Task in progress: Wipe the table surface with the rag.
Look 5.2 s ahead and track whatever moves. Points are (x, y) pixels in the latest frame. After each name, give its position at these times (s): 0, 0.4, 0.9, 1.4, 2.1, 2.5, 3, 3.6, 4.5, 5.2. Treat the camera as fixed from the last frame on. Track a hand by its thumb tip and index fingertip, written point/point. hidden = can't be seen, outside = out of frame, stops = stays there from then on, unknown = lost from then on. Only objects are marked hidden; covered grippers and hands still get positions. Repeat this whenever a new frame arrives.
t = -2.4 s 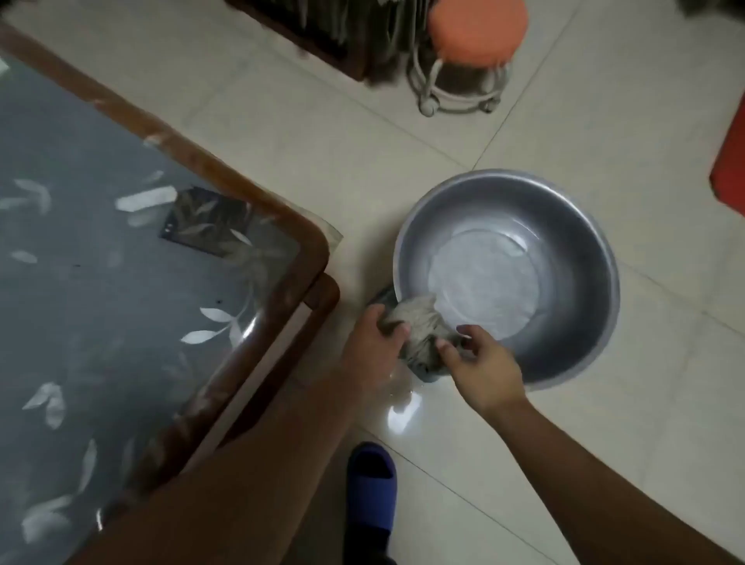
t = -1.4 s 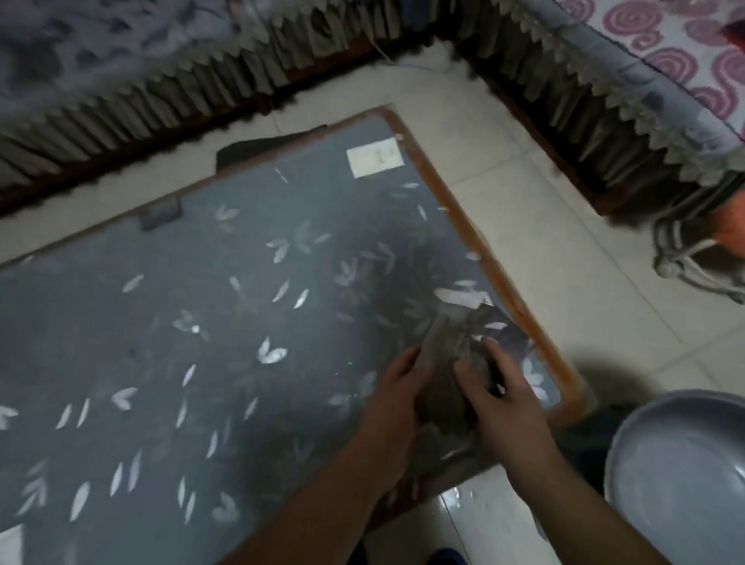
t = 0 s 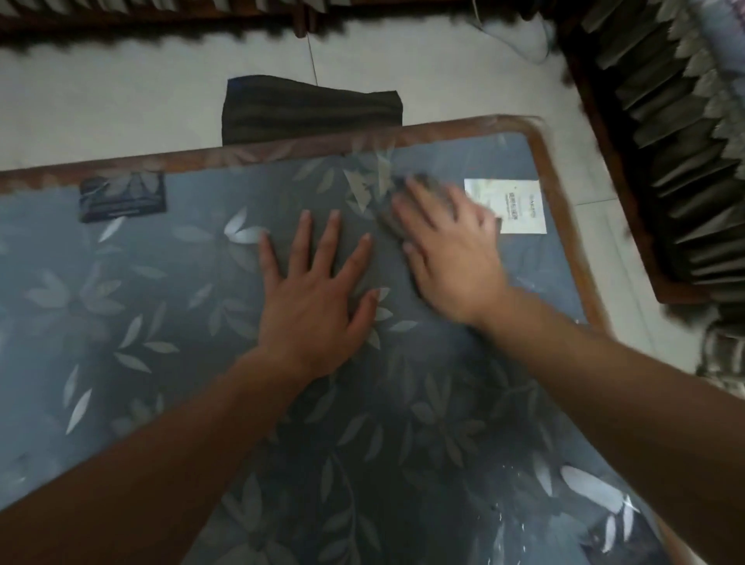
grey rag: (425, 204) (442, 175) (359, 181) (452, 131) (477, 227) (472, 281) (485, 291) (425, 422) (504, 528) (467, 538)
left hand: (374, 287)/(365, 234) (375, 287)/(360, 233) (377, 288)/(339, 227) (375, 289)/(351, 232) (382, 302)/(363, 234) (381, 307)/(362, 237) (342, 423)/(326, 367) (319, 506)/(311, 425) (324, 504)/(316, 425) (381, 538)/(370, 463)
right hand: (409, 242)/(401, 195) (430, 203)/(423, 159) (366, 200)/(348, 163) (448, 152)/(434, 118) (484, 253)/(468, 211) (487, 307)/(464, 265) (484, 323)/(478, 274) (432, 457)/(420, 400) (515, 559)/(497, 499) outside/(441, 526)

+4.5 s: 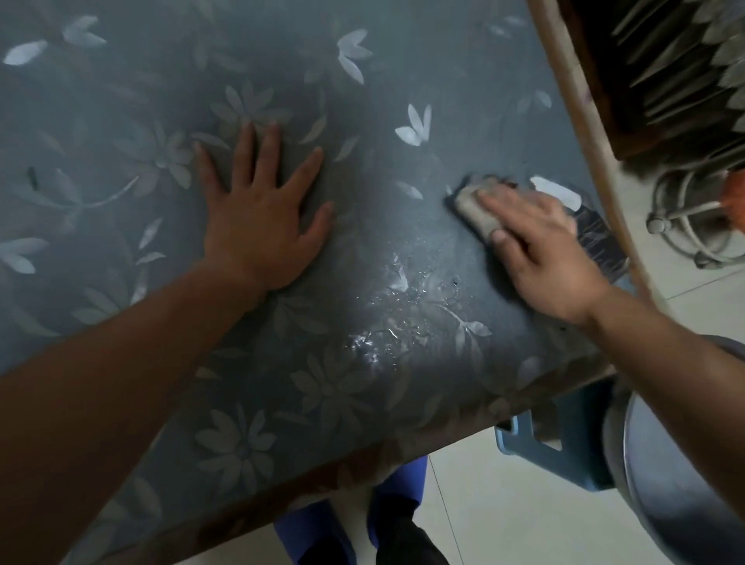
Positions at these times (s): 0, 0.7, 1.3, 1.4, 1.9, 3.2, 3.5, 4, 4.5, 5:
grey rag: (483, 207) (453, 220) (493, 220) (511, 199) (503, 281) (341, 239) (362, 166) (332, 140) (339, 39) outside
left hand: (327, 202)/(311, 149) (380, 229)/(364, 178) (409, 260)/(394, 208) (401, 269)/(390, 219) (386, 315)/(371, 262) (253, 273)/(234, 215) (252, 274)/(243, 225) (234, 221)/(219, 168) (229, 220)/(213, 173) (192, 77)/(159, 27)
right hand: (494, 229)/(477, 187) (449, 259)/(431, 215) (498, 257)/(482, 209) (508, 232)/(503, 186) (501, 318)/(500, 268) (345, 278)/(333, 225) (355, 194)/(352, 150) (328, 168)/(325, 121) (335, 69)/(332, 29) (296, 22)/outside

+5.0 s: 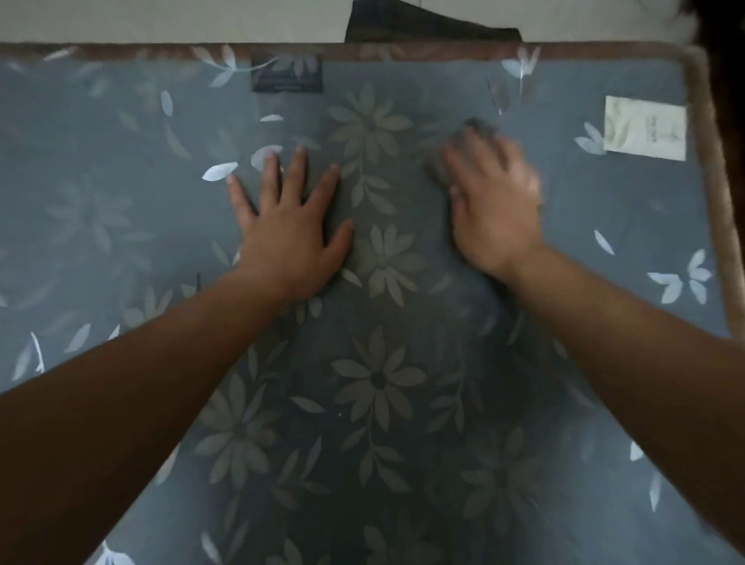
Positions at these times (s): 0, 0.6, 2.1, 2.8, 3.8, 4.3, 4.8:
grey rag: (462, 153) (379, 145) (338, 179) (389, 278) (329, 381) (294, 464) (301, 531)
left hand: (348, 221)/(331, 167) (347, 218)/(329, 164) (281, 275)/(274, 213) (278, 288)/(283, 243) (233, 429)/(246, 368) (234, 432)/(248, 370) (233, 458)/(241, 395)
right hand: (454, 186)/(443, 145) (389, 174)/(371, 145) (348, 223)/(329, 183) (393, 312)/(383, 272) (328, 434)/(321, 382) (297, 520)/(281, 468) outside/(277, 544)

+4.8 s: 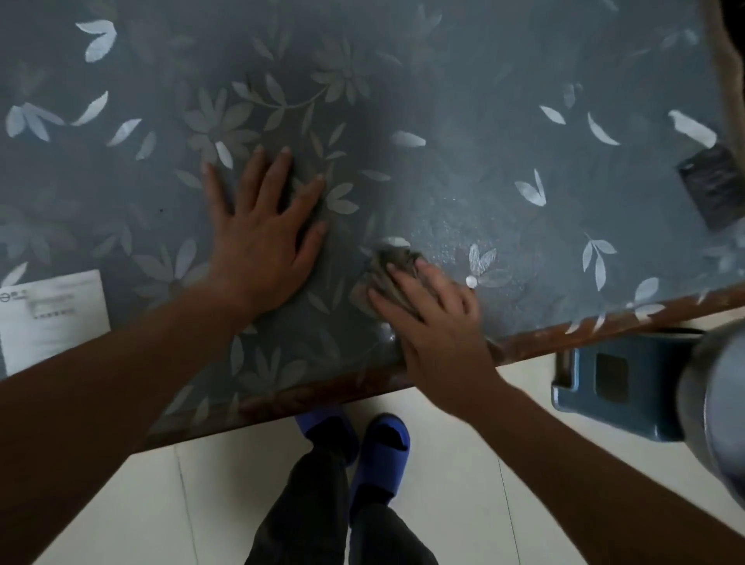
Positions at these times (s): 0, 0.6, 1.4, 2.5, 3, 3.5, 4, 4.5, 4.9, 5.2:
grey rag: (391, 277) (415, 271) (262, 296) (280, 30) outside outside outside outside (123, 74) (88, 48)
left hand: (322, 222)/(314, 175) (314, 293)/(305, 240) (209, 263)/(208, 208) (166, 146)/(152, 88) (157, 76)/(141, 30) (161, 80)/(140, 26) (162, 80)/(142, 30) (103, 77)/(84, 25) (33, 129)/(25, 73) (12, 128)/(21, 78)
right hand: (403, 327)/(374, 287) (431, 317)/(415, 272) (290, 345)/(250, 302) (276, 65)/(276, 25) outside outside outside (191, 7)/outside (146, 105)/(128, 70) (107, 86)/(96, 44)

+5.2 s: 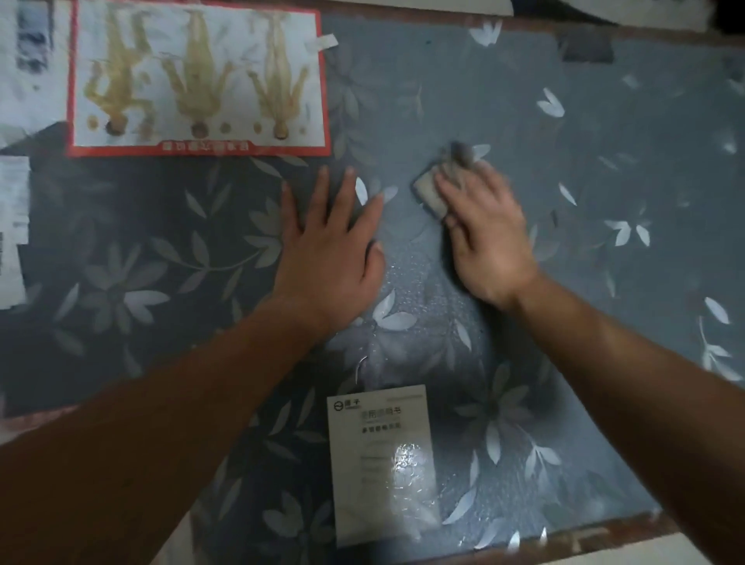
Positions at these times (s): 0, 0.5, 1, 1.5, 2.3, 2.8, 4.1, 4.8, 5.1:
grey rag: (443, 181) (424, 264) (442, 321) (406, 317) (394, 291) (369, 259) (372, 183) (287, 38) (429, 79)
left hand: (374, 243)/(373, 195) (369, 247)/(375, 201) (332, 271)/(331, 242) (298, 318)/(297, 271) (286, 307)/(278, 266) (260, 298)/(264, 253) (303, 206)/(297, 155) (295, 205)/(276, 149) (292, 206)/(279, 167)
right hand: (454, 215)/(444, 176) (442, 299)/(423, 261) (459, 360)/(440, 319) (423, 353)/(408, 311) (416, 256)/(406, 251) (360, 282)/(364, 231) (377, 210)/(368, 168) (285, 55)/(281, 15) (422, 99)/(427, 65)

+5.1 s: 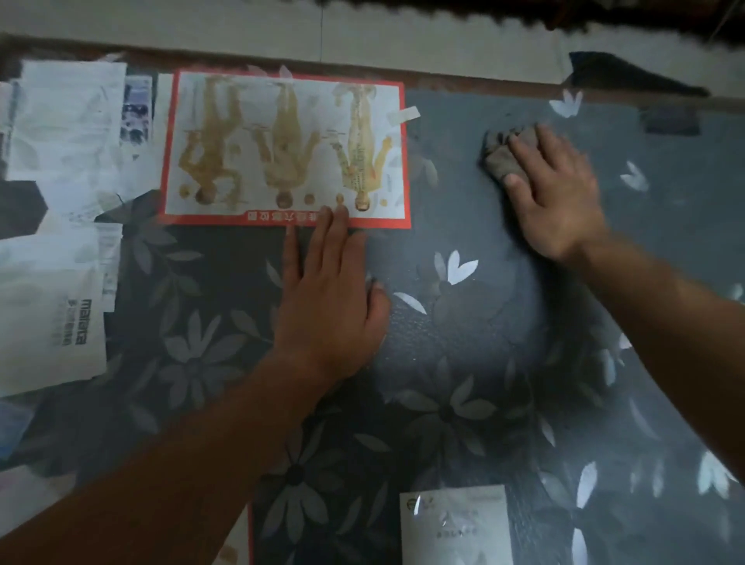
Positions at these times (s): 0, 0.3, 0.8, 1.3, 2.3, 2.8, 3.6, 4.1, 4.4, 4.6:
grey rag: (512, 155) (552, 145) (470, 135) (434, 313) (443, 497) (347, 504) (319, 498) (382, 437) outside outside
left hand: (374, 284)/(357, 239) (380, 284)/(364, 234) (381, 286)/(369, 232) (387, 304)/(375, 239) (261, 518)/(267, 461) (228, 527)/(259, 467) (189, 517)/(222, 465) (201, 509)/(221, 435) (196, 515)/(221, 437) (195, 514)/(220, 438)
right hand: (506, 175)/(509, 140) (545, 156)/(563, 127) (464, 152)/(473, 115) (444, 349)/(431, 294) (458, 535)/(459, 467) (354, 546)/(364, 481) (326, 538)/(330, 471) (377, 474)/(398, 417) outside/(359, 558) outside

